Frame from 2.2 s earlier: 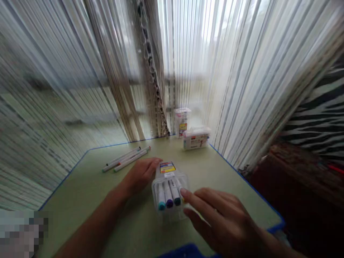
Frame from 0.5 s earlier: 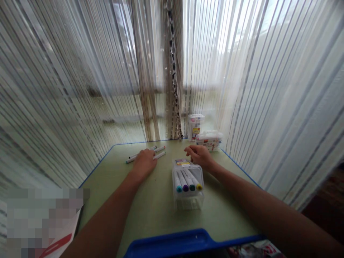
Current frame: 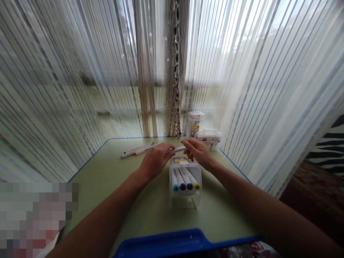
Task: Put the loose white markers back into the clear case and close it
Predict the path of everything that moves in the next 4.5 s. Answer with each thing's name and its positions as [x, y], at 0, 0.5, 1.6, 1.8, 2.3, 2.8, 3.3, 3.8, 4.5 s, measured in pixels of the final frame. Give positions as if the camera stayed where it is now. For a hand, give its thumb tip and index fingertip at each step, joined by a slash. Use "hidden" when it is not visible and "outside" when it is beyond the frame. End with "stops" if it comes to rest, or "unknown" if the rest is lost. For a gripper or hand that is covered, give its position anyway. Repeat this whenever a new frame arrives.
white marker with green ends: [175, 150] [176, 144] [177, 141] stops
left hand: [174, 153]/[175, 151] [170, 145]/[170, 146] [171, 143]/[169, 141] [169, 141]/[168, 141] [170, 142]/[168, 142] [168, 140]/[166, 140] [163, 138]/[167, 137] [159, 137]/[166, 137] [171, 142]/[169, 141]
right hand: [184, 143]/[181, 147] [189, 138]/[189, 142] [187, 141]/[186, 140] [187, 140]/[187, 141] [187, 140]/[186, 141] [187, 140]/[187, 139] [192, 138]/[188, 137] [195, 136]/[191, 136] [187, 140]/[187, 140]

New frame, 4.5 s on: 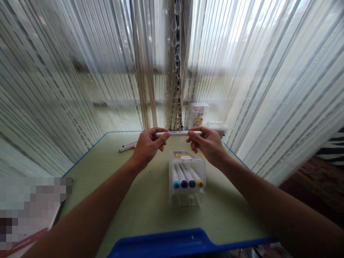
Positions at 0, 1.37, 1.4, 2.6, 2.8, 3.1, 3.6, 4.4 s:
left hand: [172, 134]/[169, 134] [163, 129]/[166, 129] [164, 130]/[167, 129] [168, 132]/[167, 130] [167, 130]/[167, 131] [164, 129]/[167, 129] [165, 130]/[167, 129] [171, 133]/[167, 133]
right hand: [189, 133]/[189, 133] [197, 124]/[192, 129] [197, 125]/[192, 129] [193, 129]/[192, 130] [195, 128]/[192, 129] [198, 128]/[192, 128] [195, 127]/[192, 129] [191, 129]/[190, 132]

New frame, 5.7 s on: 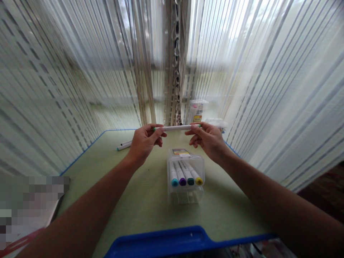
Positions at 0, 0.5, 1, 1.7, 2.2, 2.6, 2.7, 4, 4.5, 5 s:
left hand: [166, 129]/[165, 128] [169, 132]/[163, 131] [163, 127]/[163, 128] [156, 126]/[162, 126] [168, 132]/[165, 130] [170, 132]/[166, 133] [170, 132]/[166, 132] [162, 130]/[165, 130] [172, 134]/[166, 134] [168, 130]/[165, 132]

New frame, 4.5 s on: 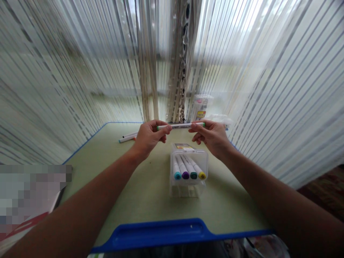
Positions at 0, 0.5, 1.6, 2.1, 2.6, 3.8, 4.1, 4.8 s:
left hand: [176, 127]/[170, 128] [171, 123]/[168, 125] [166, 121]/[169, 122] [168, 122]/[169, 123] [167, 122]/[169, 123] [171, 126]/[168, 125] [170, 126]/[168, 125] [170, 121]/[168, 123]
right hand: [192, 125]/[191, 126] [193, 123]/[193, 127] [197, 119]/[193, 123] [197, 120]/[193, 123] [196, 120]/[193, 123] [189, 127]/[191, 125] [189, 127]/[192, 125] [184, 133]/[186, 132]

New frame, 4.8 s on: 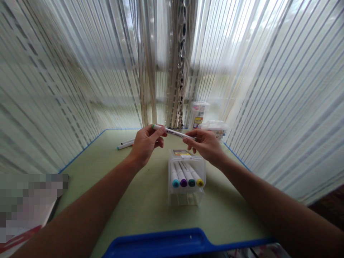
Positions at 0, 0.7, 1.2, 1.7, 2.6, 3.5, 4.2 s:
white marker with green ends: [175, 133] [173, 131] [174, 130] [182, 135] [181, 135] [182, 136] [187, 141]
left hand: [168, 128]/[166, 130] [169, 128]/[169, 128] [174, 128]/[171, 128] [184, 138]/[181, 130] [181, 134]/[180, 128] [185, 141]/[180, 133] [192, 145]/[177, 139]

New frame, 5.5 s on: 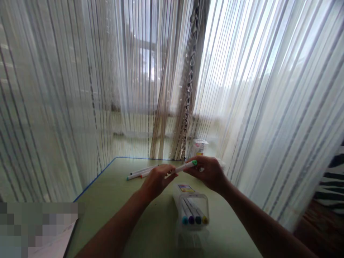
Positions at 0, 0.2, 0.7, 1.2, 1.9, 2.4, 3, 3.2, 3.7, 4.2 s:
white marker with green ends: [184, 168] [171, 164] [173, 176] [191, 166] [192, 164] [188, 178] [191, 166] stops
left hand: [177, 175]/[177, 174] [171, 170]/[174, 166] [170, 173]/[176, 168] [182, 175]/[182, 169] [181, 173]/[182, 169] [180, 178]/[183, 175] [177, 170]/[176, 169] [177, 168]/[175, 166] [180, 171]/[180, 167] [179, 170]/[180, 165]
right hand: [184, 171]/[186, 168] [170, 169]/[175, 165] [173, 178]/[171, 174] [201, 164]/[201, 161] [202, 163]/[204, 161] [191, 187]/[192, 180] [199, 169]/[201, 165] [201, 166]/[203, 161] stops

